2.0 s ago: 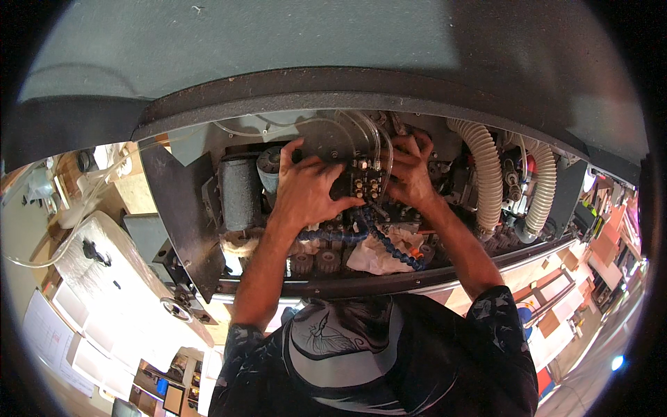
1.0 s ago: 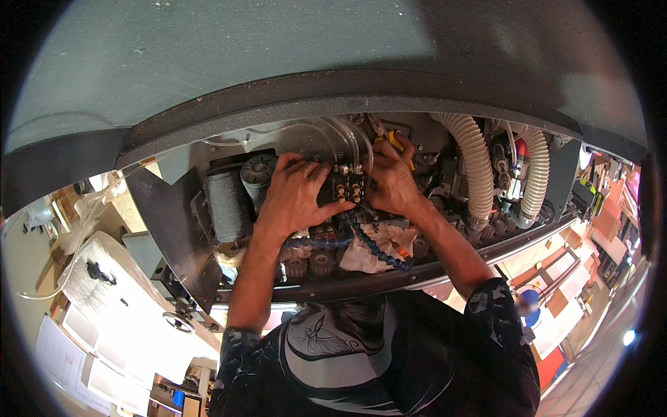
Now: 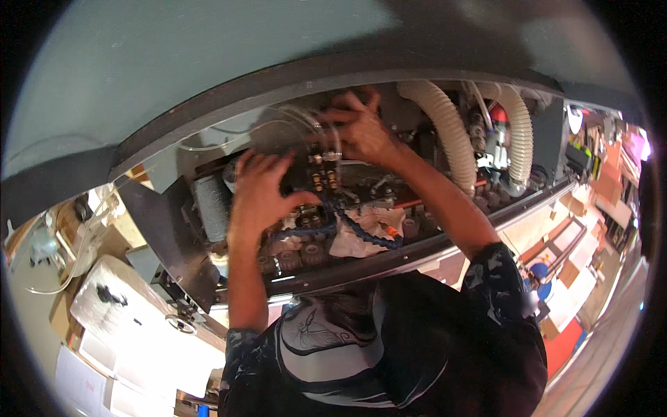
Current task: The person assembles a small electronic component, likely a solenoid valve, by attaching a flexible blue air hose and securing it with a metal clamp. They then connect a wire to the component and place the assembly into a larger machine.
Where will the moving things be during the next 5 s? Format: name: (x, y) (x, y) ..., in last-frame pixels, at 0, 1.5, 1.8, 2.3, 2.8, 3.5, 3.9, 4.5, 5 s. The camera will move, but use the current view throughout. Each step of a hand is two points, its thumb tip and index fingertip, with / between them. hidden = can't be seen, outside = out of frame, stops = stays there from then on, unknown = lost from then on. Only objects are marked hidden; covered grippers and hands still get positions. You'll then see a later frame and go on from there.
valve block with brass fittings and blue hoses: (324, 173) (328, 164) (327, 164) (322, 163) (325, 162) (340, 163) (340, 161) (345, 158) (348, 156)
thin black hex key: hidden hidden hidden hidden hidden (390, 140) (371, 163) hidden hidden
left hand: (309, 193)/(289, 154) (288, 151)/(288, 144) (292, 151)/(290, 142) (292, 151)/(287, 142) (292, 151)/(289, 142) (304, 156)/(314, 139) (303, 156)/(314, 138) (304, 156)/(314, 137) (309, 146)/(317, 136)
right hand: (334, 147)/(316, 140) (326, 145)/(320, 136) (331, 141)/(321, 134) (385, 132)/(379, 121) (388, 106)/(386, 93) (403, 135)/(387, 124) (391, 159)/(382, 147) (348, 146)/(351, 141) (327, 145)/(342, 142)

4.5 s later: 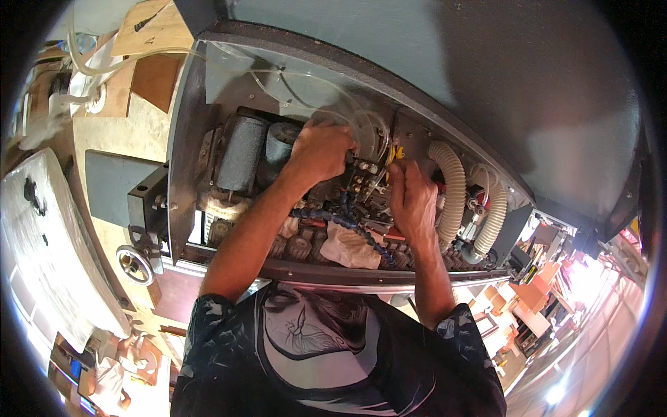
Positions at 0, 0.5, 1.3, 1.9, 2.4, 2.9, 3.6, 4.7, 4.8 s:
valve block with brass fittings and blue hoses: (364, 178) (366, 177) (376, 177) (380, 172) (383, 168) (377, 174) stops
left hand: (334, 158)/(350, 148) (343, 153)/(353, 148) (355, 147)/(355, 144) (379, 117)/(377, 106) (358, 138)/(358, 139) (352, 142)/(354, 141) (348, 143)/(356, 141) (349, 143)/(351, 139) (349, 142)/(350, 138)
right hand: (395, 169)/(397, 167) (376, 160)/(384, 164) (386, 162)/(381, 141) (386, 148)/(372, 129) (396, 150)/(388, 138) (382, 163)/(394, 164) (399, 179)/(381, 155) (383, 157)/(388, 150) (386, 161)/(382, 141)

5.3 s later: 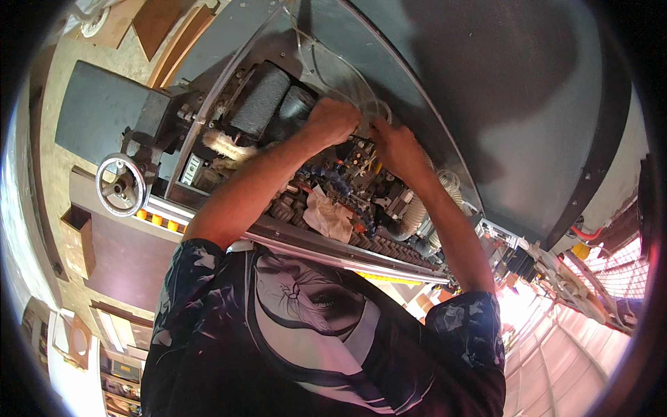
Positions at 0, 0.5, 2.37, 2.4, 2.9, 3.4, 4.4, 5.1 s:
valve block with brass fittings and blue hoses: (361, 158) (360, 161) (356, 160) (357, 160) (352, 159) (346, 157) stops
thin black hex key: (363, 138) (363, 138) (361, 140) (362, 141) (401, 142) (378, 137) hidden hidden
right hand: (372, 135)/(373, 125) (370, 132)/(375, 118) (371, 149)/(378, 148) (371, 149)/(378, 147) (417, 151)/(416, 146) (373, 152)/(378, 142) (362, 149)/(357, 138) (365, 146)/(361, 137)

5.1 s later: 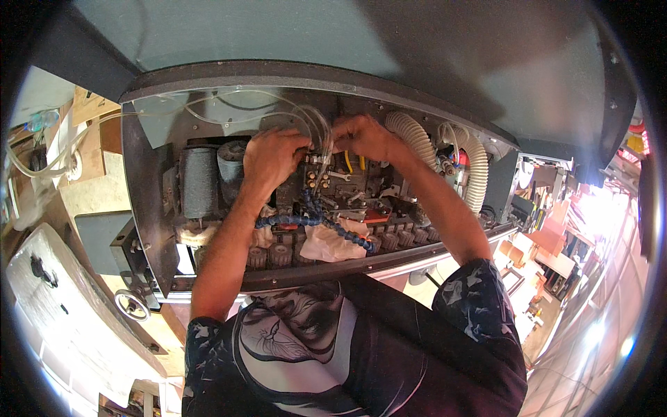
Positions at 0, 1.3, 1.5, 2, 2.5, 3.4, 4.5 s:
left hand: (302, 151)/(306, 144) (300, 150)/(305, 144) (299, 150)/(305, 143) (300, 150)/(306, 143) (299, 150)/(306, 144) (297, 148)/(301, 143) (274, 130)/(280, 121)
right hand: (334, 148)/(326, 142) (342, 146)/(336, 140) (339, 138)/(330, 134) (334, 136)/(325, 134) (328, 137)/(318, 134) (340, 150)/(337, 143) (364, 140)/(366, 136)

